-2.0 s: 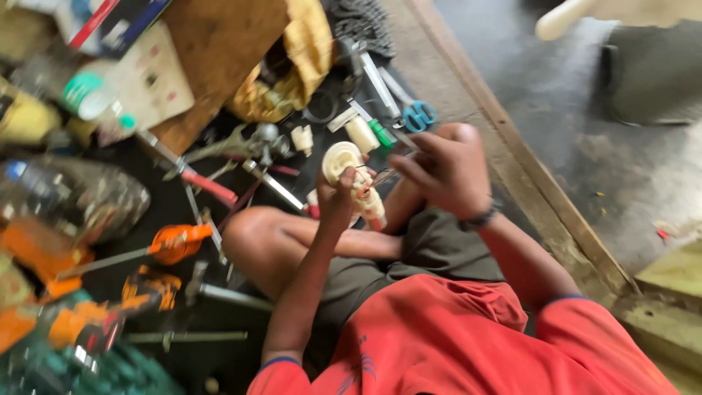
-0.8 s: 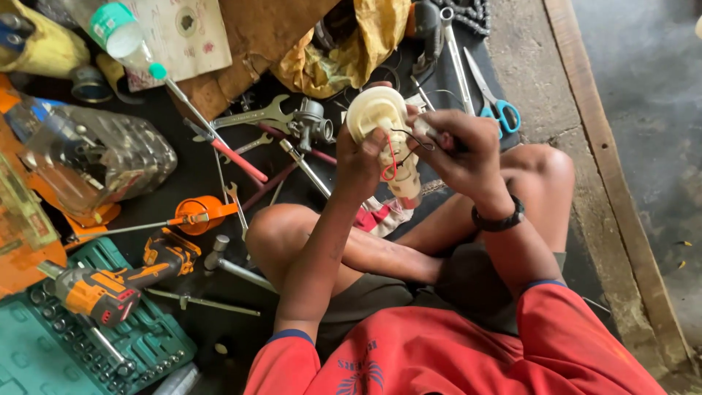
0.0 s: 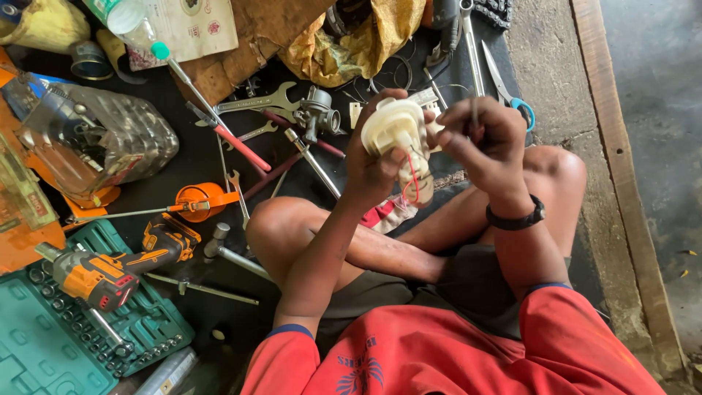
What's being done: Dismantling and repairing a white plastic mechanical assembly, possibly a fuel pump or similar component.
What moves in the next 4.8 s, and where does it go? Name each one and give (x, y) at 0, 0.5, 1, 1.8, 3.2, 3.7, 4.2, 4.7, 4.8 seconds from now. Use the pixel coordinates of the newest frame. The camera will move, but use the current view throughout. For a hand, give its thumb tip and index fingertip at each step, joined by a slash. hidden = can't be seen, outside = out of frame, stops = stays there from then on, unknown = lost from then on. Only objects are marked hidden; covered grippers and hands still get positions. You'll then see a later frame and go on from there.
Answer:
white plastic fuel pump assembly: (400, 143) (408, 159) (418, 173) (408, 167) (409, 149) (402, 146) (398, 169) stops
small red-handled screwdriver: (475, 122) (464, 145) (454, 167) (455, 144) (444, 110) (442, 116) (453, 151) (445, 155) (444, 151)
left hand: (403, 148)/(401, 93) (420, 182)/(419, 122) (434, 191)/(416, 125) (385, 179)/(411, 121) (413, 154)/(397, 90) (406, 150)/(398, 88) (411, 179)/(403, 125) (408, 180)/(400, 133) (411, 182)/(401, 134)
right hand: (444, 130)/(446, 121) (435, 173)/(454, 147) (446, 188)/(454, 150) (437, 183)/(455, 140) (439, 137)/(436, 133) (430, 133)/(426, 129) (424, 177)/(440, 167) (421, 174)/(445, 174) (422, 168)/(440, 170)

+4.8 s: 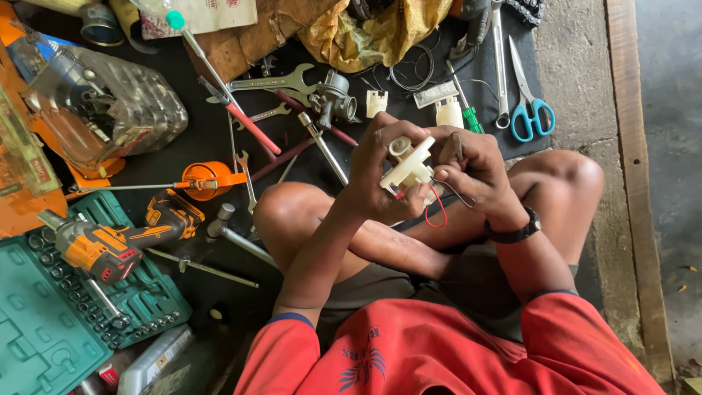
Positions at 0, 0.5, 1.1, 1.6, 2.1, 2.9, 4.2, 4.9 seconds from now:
white plastic fuel pump assembly: (409, 168) (395, 143) (384, 125) (371, 115) (387, 108) (387, 110) (345, 109) (418, 125)
small red-handled screwdriver: (458, 151) (542, 74) (541, 74) (444, 119) (390, 145) stops
left hand: (424, 181)/(417, 132) (335, 115)/(400, 99) (324, 84)/(391, 85) (306, 85)/(362, 77) (342, 76)/(342, 67) (344, 78)/(346, 68) (281, 92)/(313, 76) (380, 93)/(400, 102)
right hand: (434, 168)/(452, 171) (571, 69)/(524, 98) (563, 61)/(530, 87) (418, 124)/(419, 110) (424, 91)/(432, 86) (423, 92)/(432, 87) (574, 35)/(575, 36) (456, 103)/(461, 79)

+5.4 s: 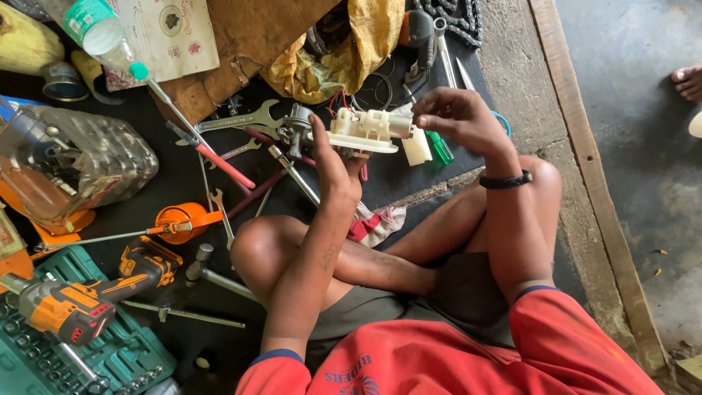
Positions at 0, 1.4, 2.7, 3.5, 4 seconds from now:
white plastic fuel pump assembly: (367, 129) (371, 139) (375, 143) (378, 141) (382, 139)
left hand: (309, 120)/(345, 118) (325, 115)/(352, 123) (335, 118)/(355, 128) (350, 123)/(340, 122) (370, 136)/(345, 116)
right hand: (422, 121)/(416, 109) (423, 144)/(373, 130) (433, 134)/(383, 130) (460, 156)/(397, 125) (468, 158)/(422, 113)

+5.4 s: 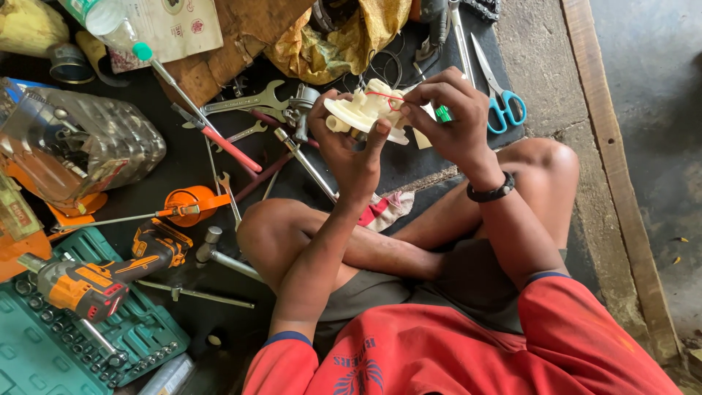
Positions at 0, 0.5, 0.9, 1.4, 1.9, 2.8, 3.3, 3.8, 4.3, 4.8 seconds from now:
white plastic fuel pump assembly: (369, 112) (370, 110) (373, 115) (373, 117) (371, 120) (379, 141) (373, 161) (376, 154) (371, 148) (366, 139)
left hand: (384, 124)/(334, 95) (387, 129)/(330, 96) (400, 137)/(335, 104) (394, 151)/(329, 109) (342, 141)/(318, 86) (340, 113)/(372, 73) (332, 116)/(387, 87) (338, 111)/(385, 85) (330, 108)/(375, 82) (320, 105)/(360, 75)
right hand: (402, 106)/(410, 98) (404, 106)/(414, 99) (405, 107)/(418, 109) (394, 128)/(400, 117) (536, 89)/(500, 84) (408, 147)/(418, 135) (398, 179)/(391, 162) (402, 172)/(419, 150) (398, 163)/(434, 147) (406, 152)/(428, 139)

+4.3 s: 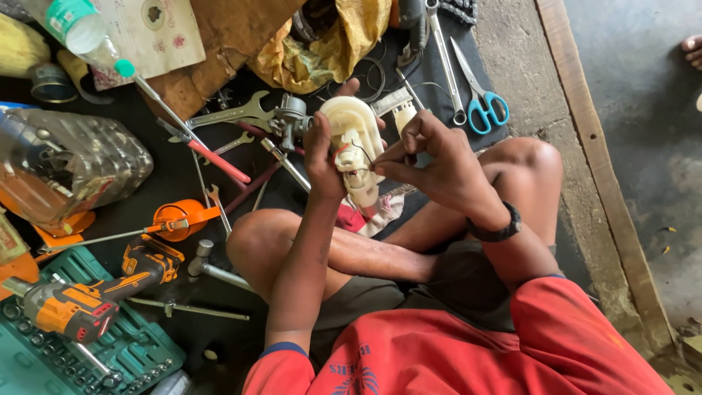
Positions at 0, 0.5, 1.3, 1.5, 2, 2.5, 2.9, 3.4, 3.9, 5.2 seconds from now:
white plastic fuel pump assembly: (354, 151) (349, 142) (329, 150) (333, 148) (337, 118) (342, 113) (340, 112) (333, 102) (352, 96) (414, 106)
left hand: (310, 113)/(355, 86) (301, 111)/(339, 79) (271, 114)/(314, 71) (276, 110)/(322, 73) (293, 116)/(318, 104) (297, 113)/(326, 105) (296, 112)/(326, 104) (295, 102)/(317, 97) (313, 100)/(327, 94) (396, 127)/(391, 108)
right hand: (381, 165)/(415, 148) (389, 154)/(410, 140) (419, 125)/(442, 118) (417, 126)/(442, 123) (469, 49)/(479, 60) (405, 98)/(419, 90) (536, 93)/(523, 12) (401, 100)/(402, 74) (374, 116)/(376, 89) (459, 54)/(436, 61)

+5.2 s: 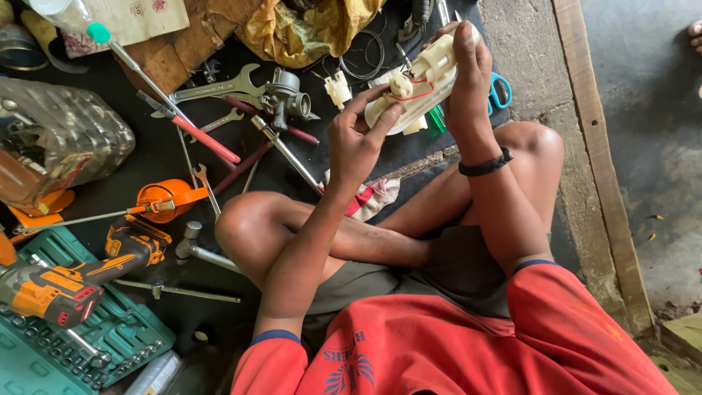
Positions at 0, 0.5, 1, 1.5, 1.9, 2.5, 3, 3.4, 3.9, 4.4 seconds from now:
white plastic fuel pump assembly: (417, 83) (411, 84) (405, 85) (438, 100) (452, 114) (460, 128) (382, 105) (349, 72) (378, 114) (353, 95)
left hand: (396, 106)/(391, 86) (404, 104)/(383, 83) (401, 108)/(377, 72) (432, 132)/(402, 97) (435, 148)/(435, 116) (425, 129)/(407, 89) (360, 90)/(382, 86) (347, 84)/(326, 61) (325, 91)/(366, 59) (338, 88)/(360, 74)
right hand: (468, 28)/(442, 35) (449, 35)/(433, 42) (438, 42)/(427, 44) (506, 66)/(465, 65) (526, 88)/(475, 94) (516, 55)/(472, 86) (427, 53)/(415, 36) (369, 92)/(382, 89) (427, 84)/(425, 99) (423, 74)/(406, 81)

